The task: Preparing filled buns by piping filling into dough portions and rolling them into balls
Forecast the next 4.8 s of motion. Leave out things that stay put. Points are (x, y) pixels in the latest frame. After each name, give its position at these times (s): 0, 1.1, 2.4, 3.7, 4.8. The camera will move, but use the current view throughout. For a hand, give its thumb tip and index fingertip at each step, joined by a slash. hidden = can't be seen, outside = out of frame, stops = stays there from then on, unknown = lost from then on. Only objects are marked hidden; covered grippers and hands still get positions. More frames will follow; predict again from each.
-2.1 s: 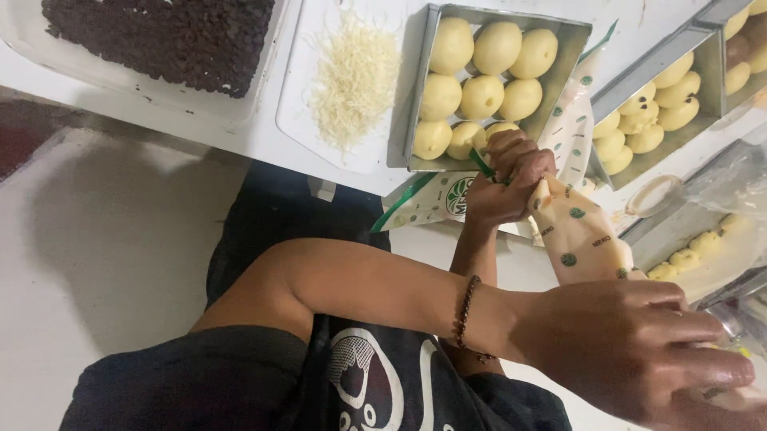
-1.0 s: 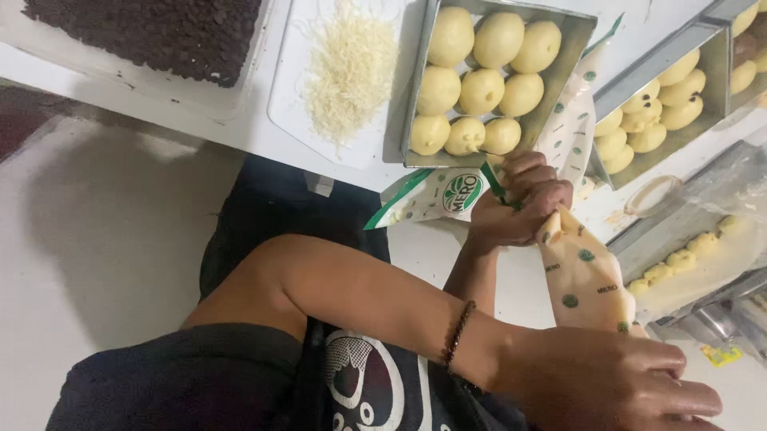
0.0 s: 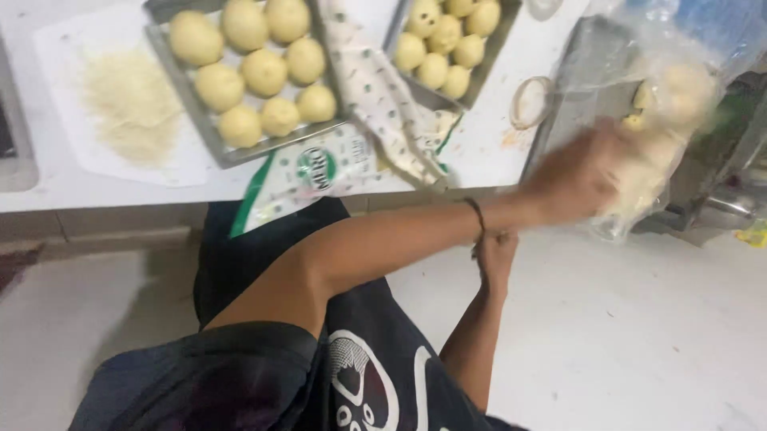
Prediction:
peach-colored piping bag: (623, 174) (509, 114) stops
wide white MERO piping bag: (321, 171) (327, 166) (576, 134) (547, 106) (547, 106)
slim white piping bag: (378, 96) (378, 96) (390, 135) (395, 127) (395, 127)
left hand: (632, 166)/(677, 142) (317, 207)/(324, 192) (674, 100)/(671, 114) outside (373, 146)/(369, 111)
right hand: (486, 227)/(494, 222) (427, 182)/(434, 152) (446, 189)/(446, 159) (394, 215)/(417, 173) unknown

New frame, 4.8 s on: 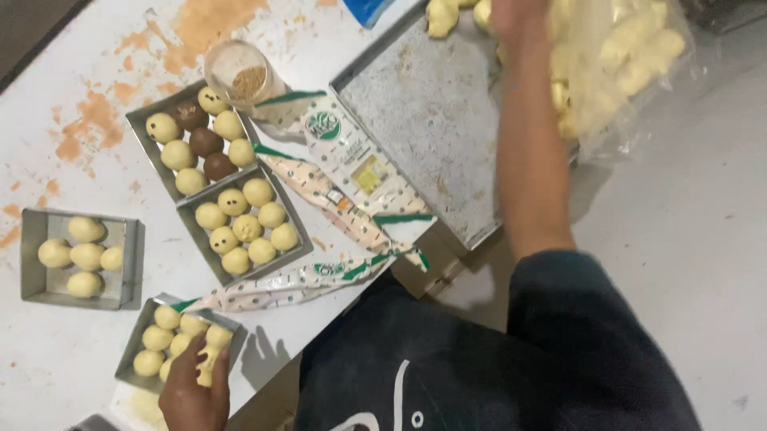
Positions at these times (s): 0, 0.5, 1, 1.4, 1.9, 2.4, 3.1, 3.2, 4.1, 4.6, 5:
yellow dough portion: hidden (412, 52) (293, 282) (214, 358) outside outside outside outside outside outside outside
left hand: (221, 351)/(203, 335) (237, 353)/(214, 336) (297, 292)/(270, 268) (209, 406)/(193, 352) outside outside outside outside outside outside outside

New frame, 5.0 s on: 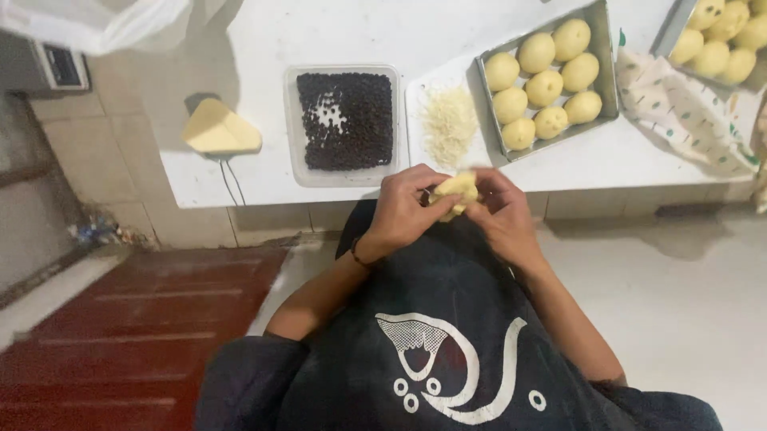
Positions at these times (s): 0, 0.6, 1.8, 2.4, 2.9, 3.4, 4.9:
slim white piping bag: (683, 110) (683, 110) (683, 110) outside outside outside (700, 103)
yellow dough portion: (455, 194) (501, 182) (698, 257) (738, 217) (747, 211) (754, 208) (546, 173)
left hand: (462, 198)/(457, 180) (444, 149)/(442, 113) (706, 163)/(735, 131) (754, 236)/outside outside outside (455, 136)/(448, 93)
right hand: (466, 199)/(470, 168) (525, 187)/(517, 171) (709, 265)/(705, 255) (750, 231)/(744, 208) (757, 228)/(754, 200) (761, 233)/(761, 195) (575, 190)/(556, 152)

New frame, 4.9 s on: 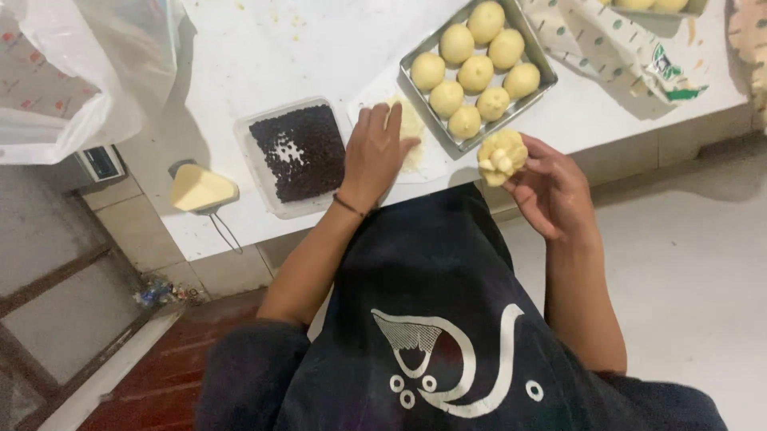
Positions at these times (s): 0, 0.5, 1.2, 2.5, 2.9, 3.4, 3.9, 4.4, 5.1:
yellow dough portion: (502, 157) (463, 154) (420, 143) (408, 132) (408, 131) (398, 141) (398, 147) (418, 143) (411, 244)
left hand: (418, 142)/(399, 105) (402, 135)/(397, 124) (408, 147)/(416, 143) (394, 122)/(386, 116) (406, 148)/(395, 122) (387, 147)/(393, 146) (394, 154)/(397, 149) (414, 148)/(414, 145) (403, 239)/(406, 232)
right hand: (532, 167)/(508, 134) (488, 166)/(470, 135) (424, 147)/(414, 124) (415, 135)/(415, 114) (411, 134)/(409, 108) (406, 145)/(398, 129) (402, 151)/(410, 98) (424, 148)/(429, 134) (420, 252)/(397, 111)

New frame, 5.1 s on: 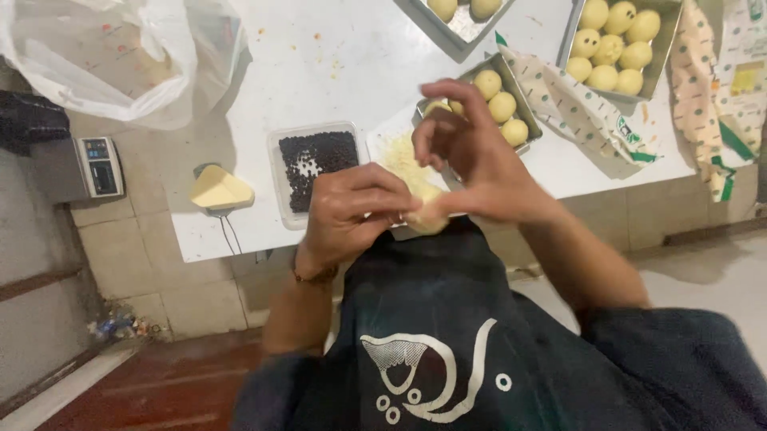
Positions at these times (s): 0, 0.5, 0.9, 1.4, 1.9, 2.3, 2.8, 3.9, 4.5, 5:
yellow dough portion: (425, 210) (431, 185) (425, 195) (417, 193) (419, 199) (439, 186) (471, 76) (473, 25) (484, 22) (479, 26)
left hand: (419, 208)/(423, 200) (419, 193)/(422, 183) (413, 200)/(417, 197) (404, 198)/(407, 198) (411, 202)/(407, 196) (437, 193)/(436, 192) (416, 148)/(415, 145) (398, 149)/(393, 141) (399, 173)/(398, 160) (417, 205)/(424, 180)
right hand: (434, 212)/(427, 101) (482, 179)/(430, 143) (477, 170)/(425, 130) (457, 150)/(394, 136) (472, 163)/(411, 132) (464, 164)/(425, 158) (461, 87)/(470, 49) (489, 22)/outside (474, 37)/(468, 31) (600, 203)/(608, 191)

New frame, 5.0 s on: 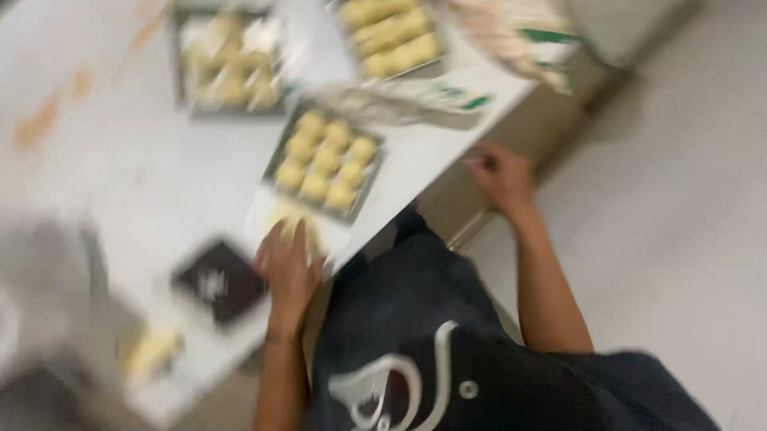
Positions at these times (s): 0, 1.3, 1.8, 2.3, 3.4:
left hand: (321, 247)/(311, 225) (338, 217)/(320, 210) (354, 215)/(334, 209) (424, 157)/(404, 141) (409, 228)/(397, 198)

